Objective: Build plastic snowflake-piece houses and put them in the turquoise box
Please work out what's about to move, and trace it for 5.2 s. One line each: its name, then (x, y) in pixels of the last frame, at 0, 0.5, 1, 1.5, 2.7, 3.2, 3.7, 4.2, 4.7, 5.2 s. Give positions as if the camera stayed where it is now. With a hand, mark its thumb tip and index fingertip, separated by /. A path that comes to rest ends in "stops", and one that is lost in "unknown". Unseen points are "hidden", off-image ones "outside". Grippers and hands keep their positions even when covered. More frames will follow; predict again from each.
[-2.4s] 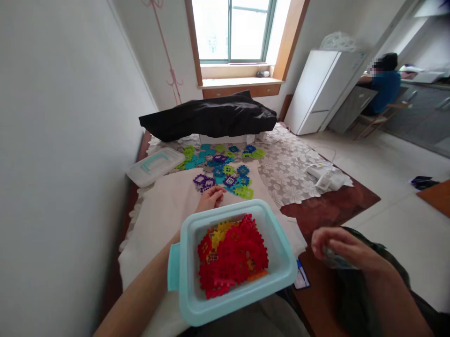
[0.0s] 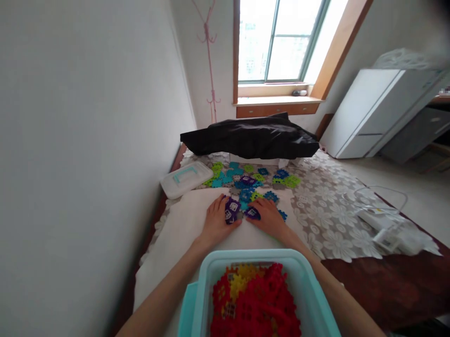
stack of purple snowflake pieces: (231, 211) (230, 207) (235, 209) (235, 205) (238, 206) (242, 207) (243, 208) stops
left hand: (239, 219)/(230, 196) (236, 225)/(229, 196) (233, 219)/(232, 200) (232, 209)/(229, 196) (237, 209)/(231, 193) (238, 215)/(239, 200) (240, 217)/(241, 198) (241, 221)/(241, 200) (238, 210)/(239, 204) (246, 213)/(244, 210)

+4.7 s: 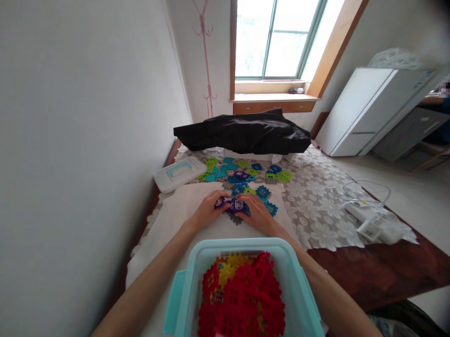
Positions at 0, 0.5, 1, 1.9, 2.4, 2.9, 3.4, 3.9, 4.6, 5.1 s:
left hand: (230, 204)/(231, 199) (237, 207)/(235, 204) (237, 207)/(236, 206) (223, 195)/(227, 194) (227, 207)/(227, 193) (228, 206)/(224, 192) (239, 213)/(237, 195) (238, 225)/(238, 194) (235, 217)/(233, 193) (228, 213)/(239, 201)

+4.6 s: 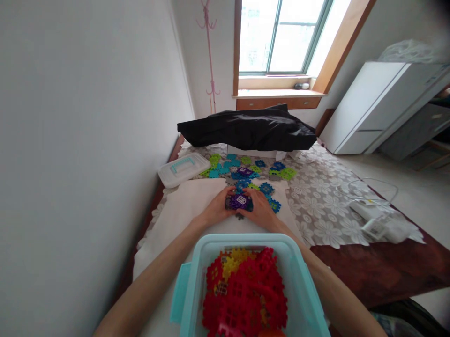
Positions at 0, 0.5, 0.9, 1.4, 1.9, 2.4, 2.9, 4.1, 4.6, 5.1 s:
stack of purple snowflake pieces: (239, 201) (240, 204) (234, 201) (226, 194) (222, 192) (220, 192) (221, 190) (216, 192) (214, 192) (214, 197)
purple snowflake piece with white window: (245, 170) (245, 170) (245, 170) (242, 171) (245, 176) (232, 173) (230, 181) hidden hidden hidden
left hand: (238, 212)/(237, 189) (232, 209)/(243, 197) (239, 205)/(237, 198) (231, 197)/(227, 191) (231, 193)/(227, 190) (228, 188)/(224, 185) (228, 189)/(224, 185) (209, 183)/(219, 182) (207, 184)/(215, 182) (206, 182)/(214, 184)
right hand: (240, 209)/(242, 191) (236, 214)/(240, 193) (248, 195)/(248, 187) (247, 180)/(243, 171) (243, 179)/(243, 175) (234, 176)/(234, 176) (229, 176)/(230, 178) (219, 192)/(223, 195) (217, 197)/(218, 178) (216, 205)/(214, 193)

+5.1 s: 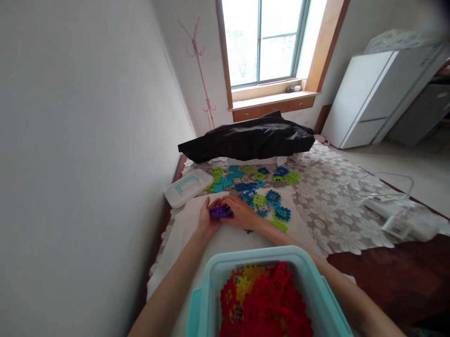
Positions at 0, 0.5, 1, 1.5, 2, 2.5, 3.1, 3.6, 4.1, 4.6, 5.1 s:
stack of purple snowflake pieces: (221, 212) (228, 211) (256, 291) (248, 302) stops
gray snowflake piece with white window: hidden hidden hidden (236, 216) (236, 216) (236, 216) (235, 213) (235, 215) (243, 233) stops
left hand: (211, 198)/(219, 199) (210, 195)/(220, 195) (214, 197)/(220, 198) (224, 200)/(222, 204) (247, 228)/(243, 213) (246, 232)/(243, 208) (235, 220)/(237, 204) (237, 217)/(241, 209) (232, 211)/(235, 202) (236, 214)/(239, 204) (238, 205)/(239, 188)
right hand: (223, 221)/(220, 208) (232, 222)/(226, 207) (279, 293)/(234, 253) (255, 195)/(257, 194) (266, 195)/(268, 190) (268, 205)/(269, 193) (256, 227)/(250, 214) (255, 229)/(250, 218) (256, 230)/(248, 215) (251, 233)/(246, 213) (247, 229)/(242, 216)

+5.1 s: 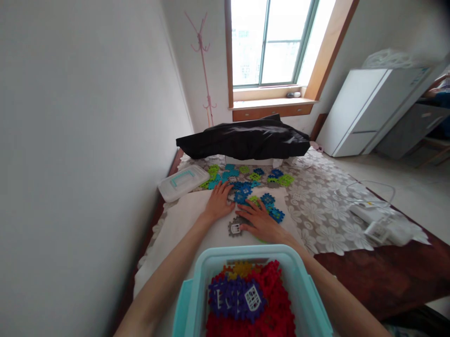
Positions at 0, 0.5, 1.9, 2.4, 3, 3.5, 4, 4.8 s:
gray snowflake piece: (230, 194) (229, 190) (239, 220) stops
gray snowflake piece with white window: (253, 185) (253, 185) (245, 177) (242, 179) (243, 178) (240, 198) (245, 201) (246, 202)
left hand: (232, 203)/(234, 187) (227, 194)/(230, 184) (234, 238)/(248, 218) (235, 221)/(242, 210) (237, 218)/(242, 210) (244, 205)/(244, 198) (246, 203)/(241, 198) (245, 203)/(245, 201)
right hand: (240, 227)/(235, 214) (244, 218)/(241, 209) (246, 180)/(246, 176) (248, 184)/(244, 180) (252, 183)/(248, 182) (244, 198)/(248, 198) (246, 205)/(248, 200) (249, 202)/(253, 202)

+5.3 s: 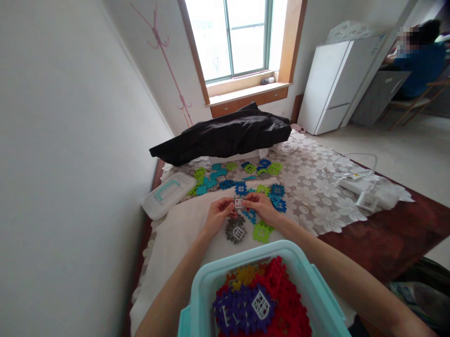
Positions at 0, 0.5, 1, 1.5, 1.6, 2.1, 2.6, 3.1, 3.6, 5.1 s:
left hand: (237, 205)/(236, 203) (236, 205)/(236, 203) (237, 204)/(236, 203) (234, 202)/(235, 202) (232, 201)/(236, 203) (240, 208)/(241, 210) (241, 210)/(240, 208) (240, 208)/(240, 207) (241, 210)/(242, 205) (245, 212)/(243, 212)
right hand: (241, 203)/(245, 203) (242, 202)/(245, 202) (243, 202)/(245, 200) (244, 201)/(238, 200) (243, 203)/(238, 200) (241, 201)/(246, 206) (242, 203)/(241, 194) (245, 198)/(244, 200) stops

